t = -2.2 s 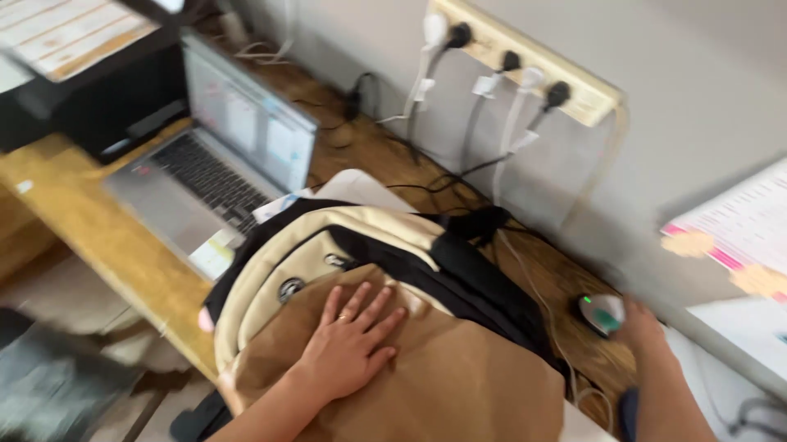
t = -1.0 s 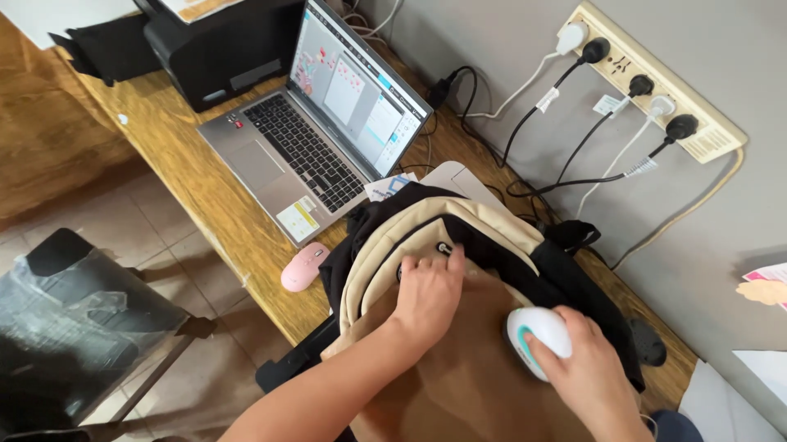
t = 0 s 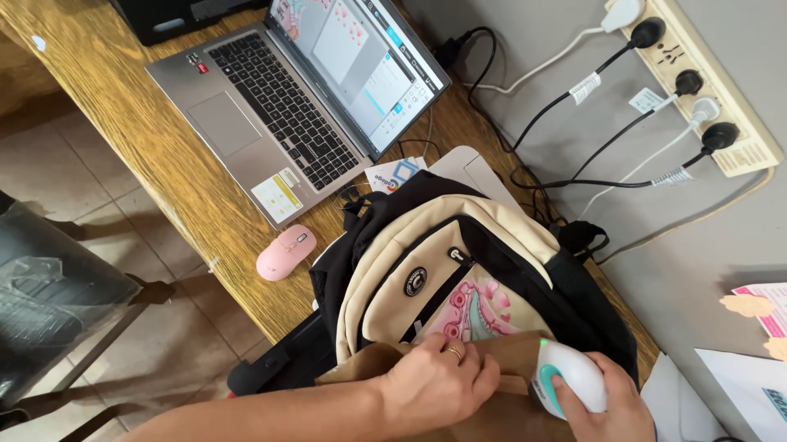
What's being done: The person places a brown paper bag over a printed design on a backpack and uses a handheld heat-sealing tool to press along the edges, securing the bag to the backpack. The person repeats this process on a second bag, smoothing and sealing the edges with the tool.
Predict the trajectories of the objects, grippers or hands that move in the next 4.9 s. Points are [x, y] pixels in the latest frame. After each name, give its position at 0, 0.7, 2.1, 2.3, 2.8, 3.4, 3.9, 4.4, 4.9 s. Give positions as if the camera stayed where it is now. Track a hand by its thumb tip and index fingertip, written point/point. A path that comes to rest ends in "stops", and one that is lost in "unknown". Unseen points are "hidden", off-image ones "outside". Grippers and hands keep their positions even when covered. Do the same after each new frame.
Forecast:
white and teal mini heat press: [568, 378] [536, 342] [533, 340] [531, 337] [530, 337] [585, 389] outside [603, 436] [551, 366]
brown paper sheet: [473, 403] [451, 393] [446, 394] [446, 390] [446, 389] [461, 408] outside outside [453, 401]
left hand: [475, 369]/[486, 357] [436, 302]/[455, 285] [429, 301]/[448, 275] [430, 304]/[449, 277] [430, 306]/[450, 278] [453, 324]/[460, 319] [474, 392]/[481, 403] [476, 384]/[480, 392] [451, 301]/[481, 272]
right hand: [557, 383]/[588, 353] [533, 345]/[560, 314] [531, 344]/[556, 312] [530, 340]/[557, 312] [530, 341]/[555, 313] [585, 390]/[615, 361] outside/[637, 429] outside/[622, 418] [552, 373]/[577, 340]

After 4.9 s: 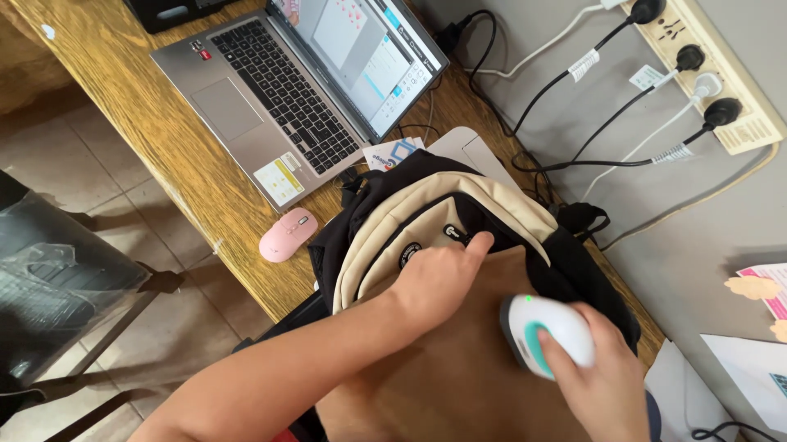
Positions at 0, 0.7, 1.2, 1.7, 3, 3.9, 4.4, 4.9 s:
white and teal mini heat press: [546, 334] [524, 304] [524, 300] [525, 302] [548, 347] [533, 315] [531, 314] [529, 305]
brown paper sheet: [449, 368] [437, 364] [439, 364] [439, 363] [455, 384] [439, 369] stops
left hand: [448, 273]/[478, 244] [442, 271]/[463, 247] [443, 272]/[463, 247] [446, 268]/[463, 247] [485, 304]/[493, 296] [466, 275]/[470, 279] stops
right hand: [547, 340]/[573, 310] [520, 301]/[545, 278] [520, 298]/[545, 275] [521, 297]/[548, 270] [545, 349]/[569, 325] [530, 309]/[558, 286] [529, 308]/[557, 285] [526, 301]/[551, 280]

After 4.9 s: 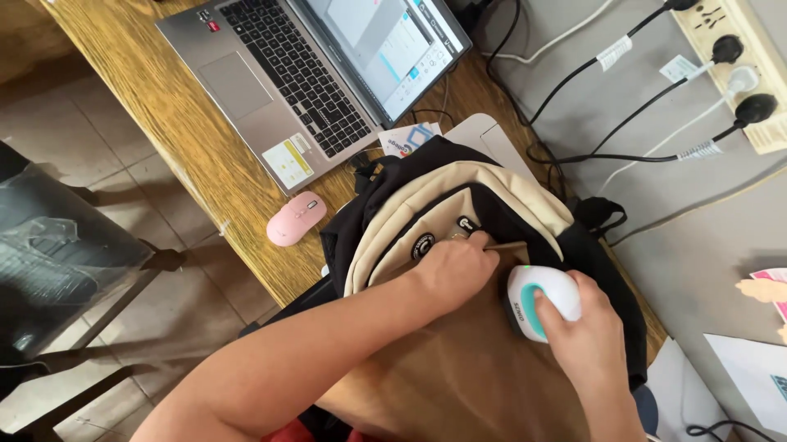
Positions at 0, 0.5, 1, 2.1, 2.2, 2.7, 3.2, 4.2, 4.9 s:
white and teal mini heat press: [542, 301] [553, 327] [577, 401] [537, 329] [538, 332] [537, 338] [537, 336] [534, 317] [531, 298]
brown paper sheet: [449, 359] [452, 362] [469, 393] [439, 370] [438, 369] [429, 356] [430, 354] [427, 342] [417, 340]
left hand: [473, 265]/[477, 267] [468, 256]/[476, 246] [500, 354]/[502, 358] [490, 308]/[514, 295] [472, 317]/[504, 299] [460, 324]/[498, 284] [470, 321]/[506, 280] [484, 282]/[513, 276] [468, 246]/[483, 242]
right hand: [540, 297]/[566, 277] [554, 326]/[581, 303] [571, 406]/[595, 389] [530, 332]/[559, 306] [532, 335]/[560, 309] [533, 341]/[565, 317] [531, 341]/[565, 315] [530, 318]/[557, 294] [528, 298]/[557, 277]

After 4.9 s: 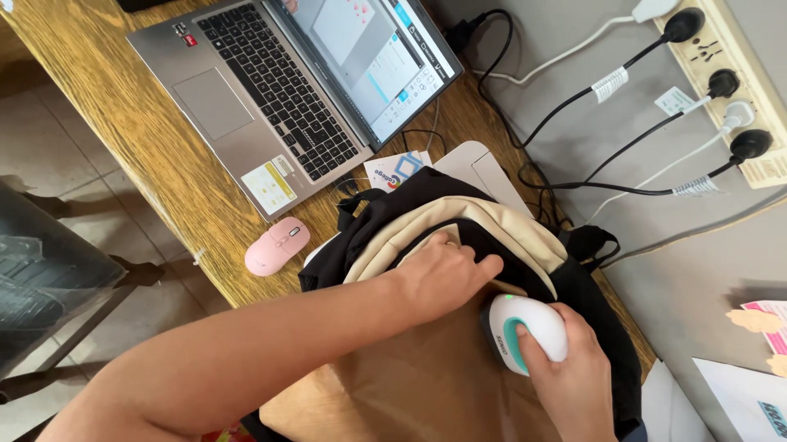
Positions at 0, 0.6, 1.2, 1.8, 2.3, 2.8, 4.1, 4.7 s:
white and teal mini heat press: [525, 331] [524, 329] [521, 325] [518, 322] [516, 318] [534, 341] [547, 378] [549, 367]
brown paper sheet: [406, 374] [409, 372] [414, 369] [412, 372] [413, 370] [413, 370] [448, 389] [447, 397]
left hand: [460, 274]/[476, 270] [491, 281]/[503, 267] [475, 268]/[486, 272] [470, 270]/[491, 271] [470, 270]/[490, 269] [476, 269]/[498, 264] [470, 382]/[488, 366] [493, 338]/[522, 317]
right hand: [523, 333]/[552, 308] [521, 330]/[546, 307] [521, 325]/[549, 300] [516, 321]/[545, 291] [517, 319]/[542, 291] [536, 340]/[563, 317] [538, 374]/[571, 350] [542, 372]/[574, 342]

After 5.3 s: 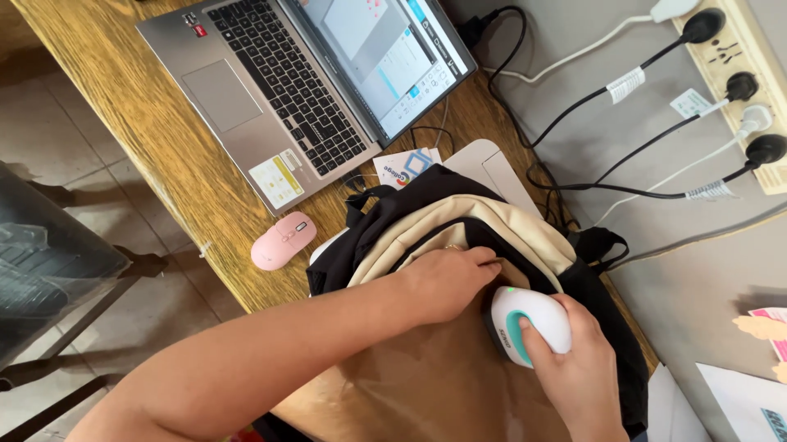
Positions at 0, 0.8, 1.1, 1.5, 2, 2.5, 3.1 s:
white and teal mini heat press: [529, 324] [522, 317] [522, 315] [522, 315] [541, 337] [552, 354] [531, 326]
right hand: [526, 326]/[552, 300] [521, 318]/[549, 291] [520, 315]/[548, 287] [521, 315]/[550, 286] [541, 333]/[565, 312] [555, 349]/[584, 329] [532, 324]/[561, 300]

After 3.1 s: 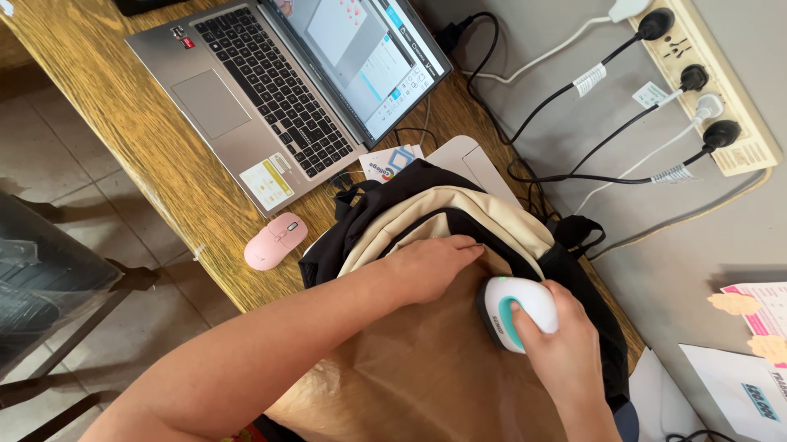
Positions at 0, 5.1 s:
brown paper sheet: [412, 362] [458, 363]
left hand: [437, 269]/[481, 249] [485, 282]/[533, 271]

